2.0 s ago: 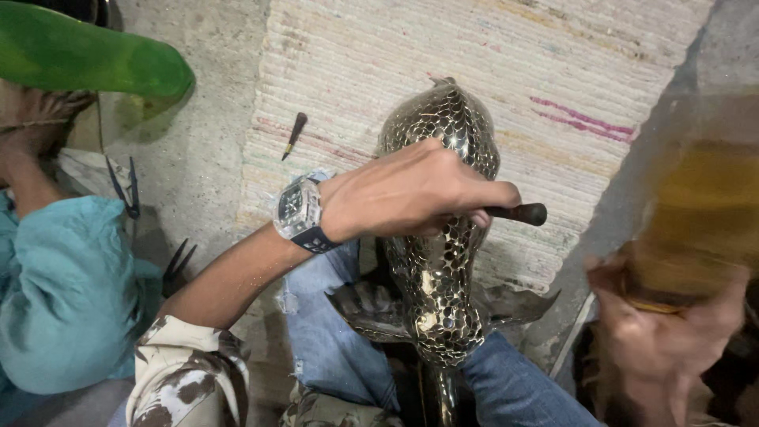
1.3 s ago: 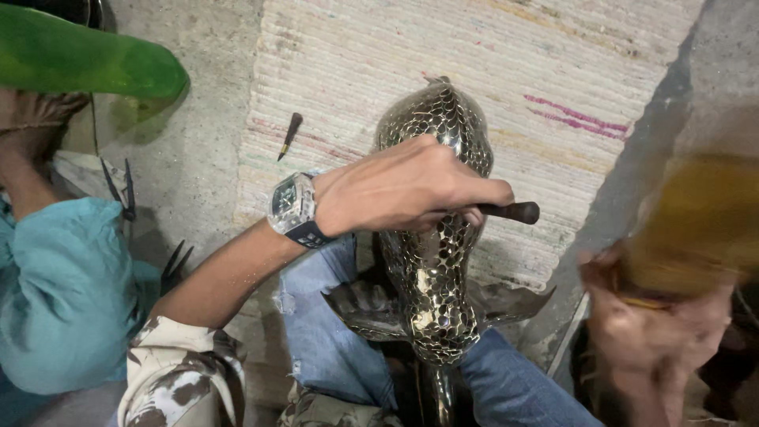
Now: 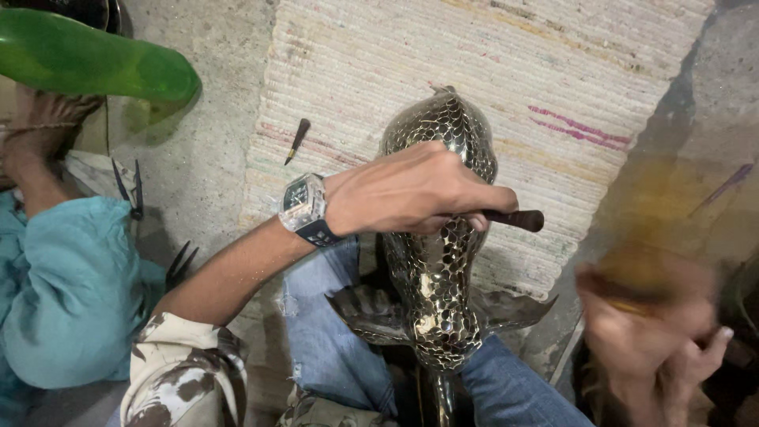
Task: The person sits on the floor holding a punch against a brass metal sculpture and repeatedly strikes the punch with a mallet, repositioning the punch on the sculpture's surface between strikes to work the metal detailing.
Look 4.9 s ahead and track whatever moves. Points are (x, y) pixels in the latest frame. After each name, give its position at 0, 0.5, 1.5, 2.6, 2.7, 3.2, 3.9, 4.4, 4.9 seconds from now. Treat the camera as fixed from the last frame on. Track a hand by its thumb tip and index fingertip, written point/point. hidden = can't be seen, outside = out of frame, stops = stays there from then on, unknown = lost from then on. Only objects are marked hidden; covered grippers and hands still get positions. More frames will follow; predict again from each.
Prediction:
yellow tape-wrapped wooden mallet: (655, 225) (676, 234) (567, 211) (690, 275) (679, 270) (669, 260) (693, 272) (689, 282) (674, 289)
left hand: (495, 204)/(522, 210) (480, 199)/(523, 204) (489, 196)/(532, 202) (461, 192)/(504, 211) (457, 193)/(498, 213) (467, 197)/(518, 211) (461, 204)/(506, 211) (479, 201)/(518, 223) (483, 206)/(516, 217)
right hand: (592, 270)/(661, 252) (583, 273)/(622, 271) (579, 284)/(630, 251) (573, 260)/(645, 256) (565, 265)/(628, 254) (578, 275)/(623, 255) (607, 289)/(634, 261) (574, 296)/(618, 254) (567, 282)/(632, 259)

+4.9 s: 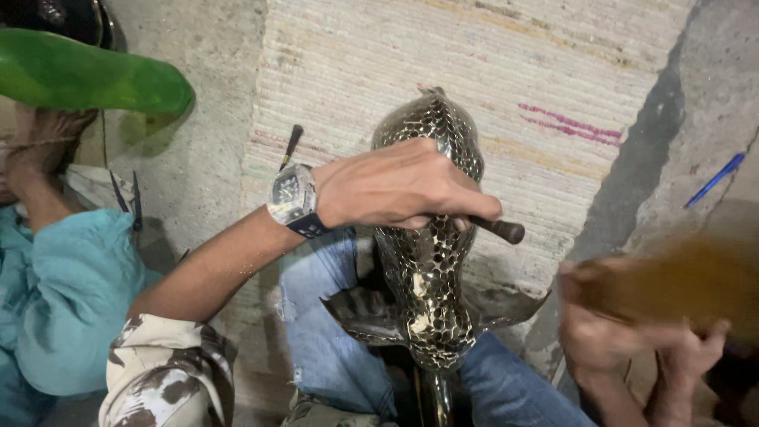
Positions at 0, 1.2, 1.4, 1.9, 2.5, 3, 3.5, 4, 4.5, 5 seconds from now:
dark metal punch: (484, 223) (482, 224) (482, 226) (452, 203) (407, 167) (429, 165) (455, 182) (477, 209) stops
yellow tape-wrapped wooden mallet: (676, 282) (638, 262) (657, 259) (529, 237) (640, 219) (645, 198) (661, 186) (639, 186) (572, 240) (623, 232)
left hand: (479, 206)/(512, 216) (468, 205)/(505, 215) (478, 212)/(511, 222) (463, 214)/(491, 219) (432, 161)/(457, 149) (453, 190)/(456, 161) (463, 198)/(484, 175) (439, 203)/(485, 197) (442, 195)/(490, 197) (435, 201)/(490, 200)
right hand: (569, 279)/(633, 253) (571, 279)/(605, 270) (570, 284)/(598, 273) (554, 271)/(577, 268) (551, 275)/(599, 279) (548, 270)/(591, 267) (556, 268)/(598, 262) (561, 264)/(608, 260) (553, 257)/(591, 255) (562, 254)/(647, 248)

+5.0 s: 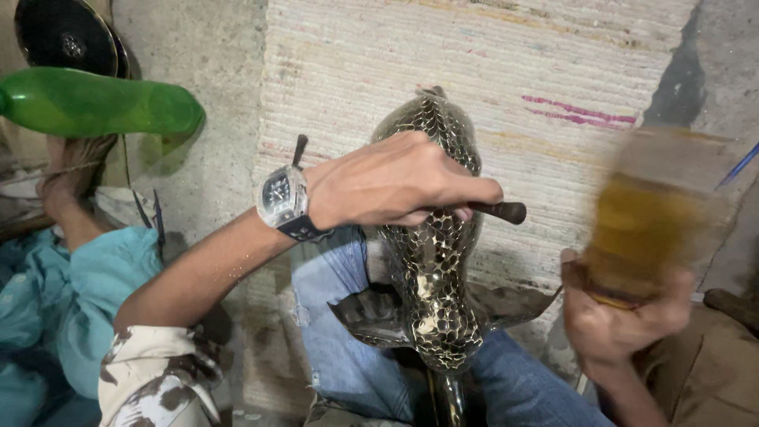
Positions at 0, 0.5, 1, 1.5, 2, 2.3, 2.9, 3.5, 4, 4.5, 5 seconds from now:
dark metal punch: (485, 208) (488, 206) (486, 203) (476, 205) (480, 202) (472, 201) (481, 202) (481, 199) (479, 200) (485, 199) (487, 191)
yellow tape-wrapped wooden mallet: (646, 219) (619, 212) (691, 237) (625, 215) (655, 232) (538, 203) (662, 228) (544, 195) (545, 188) (564, 199) (632, 187)
left hand: (444, 200)/(499, 195) (449, 206)/(481, 199) (445, 197)/(473, 191) (442, 203)/(468, 200) (436, 199)/(471, 191) (439, 200)/(477, 191) (439, 198)/(472, 189) (444, 198)/(481, 184) (441, 193)/(486, 184) (447, 192)/(491, 184) (457, 193)/(483, 186)
right hand: (581, 246)/(674, 235) (574, 253)/(628, 241) (584, 255)/(635, 251) (562, 254)/(638, 249) (577, 253)/(605, 233) (552, 252)/(603, 242) (568, 250)/(593, 232) (560, 249)/(592, 233) (554, 252)/(594, 230) (572, 244)/(631, 234) (573, 246)/(634, 239)

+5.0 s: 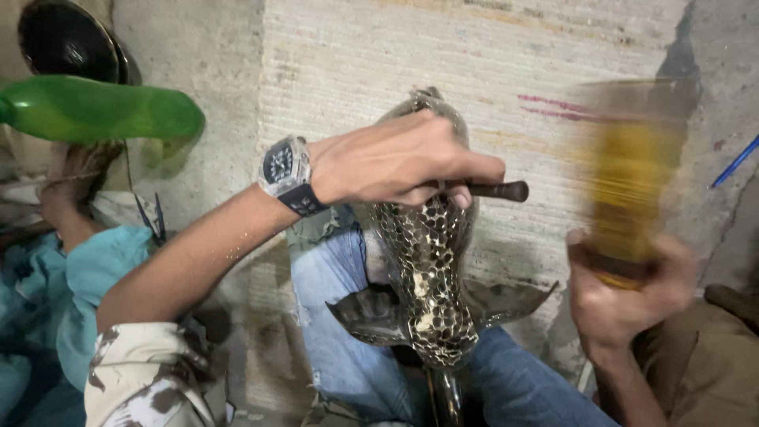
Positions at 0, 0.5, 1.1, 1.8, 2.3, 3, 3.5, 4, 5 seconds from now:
yellow tape-wrapped wooden mallet: (631, 184) (671, 182) (599, 185) (627, 185) (591, 180) (548, 180) (550, 173) (560, 170) (623, 179)
right hand: (573, 243)/(634, 236) (575, 237)/(652, 231) (569, 239)/(626, 222) (563, 238)/(605, 230) (568, 234)/(615, 224) (559, 242)/(591, 223) (550, 236)/(586, 216) (553, 235)/(587, 219) (555, 237)/(599, 231)

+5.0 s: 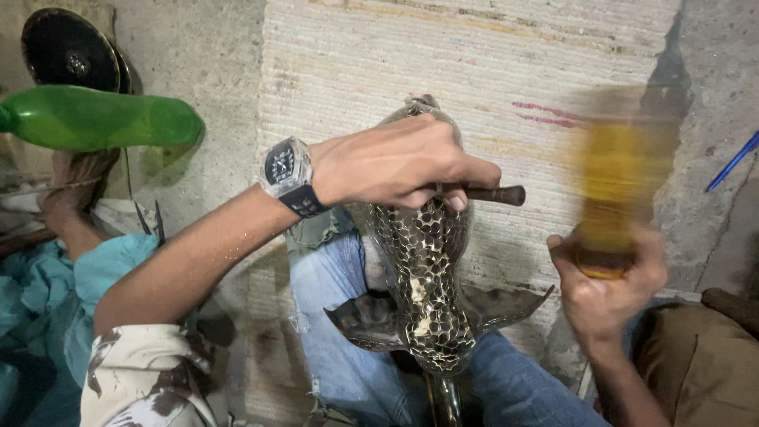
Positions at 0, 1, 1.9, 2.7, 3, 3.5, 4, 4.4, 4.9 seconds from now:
yellow tape-wrapped wooden mallet: (619, 184) (686, 230) (616, 187) (671, 226) (633, 192) (626, 199) (536, 190) (678, 220) (538, 194)
left hand: (459, 194)/(473, 186) (459, 195)/(469, 183) (437, 188)/(472, 180) (451, 199)/(469, 182) (450, 193)/(472, 181) (454, 196)/(473, 185) (450, 194)/(463, 177) (448, 198)/(469, 187) (439, 195)/(479, 184)
right hand: (553, 242)/(597, 235) (570, 241)/(624, 230) (555, 245)/(601, 241) (568, 238)/(608, 225) (559, 244)/(595, 245) (552, 248)/(595, 239) (547, 255)/(578, 230) (560, 243)/(620, 231) (553, 249)/(584, 233)

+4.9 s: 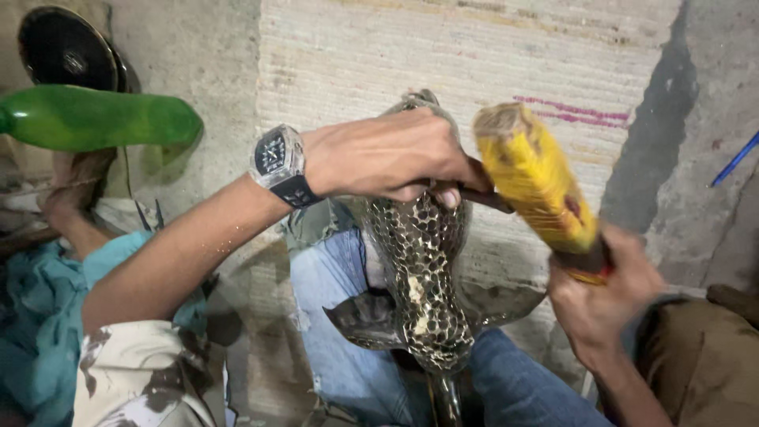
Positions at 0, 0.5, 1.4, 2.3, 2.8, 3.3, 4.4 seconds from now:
dark metal punch: (477, 197) (493, 149) (485, 159) (475, 164) stops
yellow tape-wrapped wooden mallet: (542, 190) (698, 151) (645, 132) (623, 139) (623, 141) (651, 141) (553, 155)
left hand: (441, 192)/(481, 180) (475, 166)/(492, 139) (468, 175)/(487, 149) (446, 173)/(469, 158) (459, 175)/(468, 155) (457, 173)/(459, 153) (451, 173)/(467, 159)
right hand: (557, 245)/(588, 229) (578, 240)/(637, 224) (564, 225)/(611, 221) (543, 224)/(590, 210) (546, 222)/(598, 207) (551, 228)/(603, 204) (534, 236)/(572, 212)

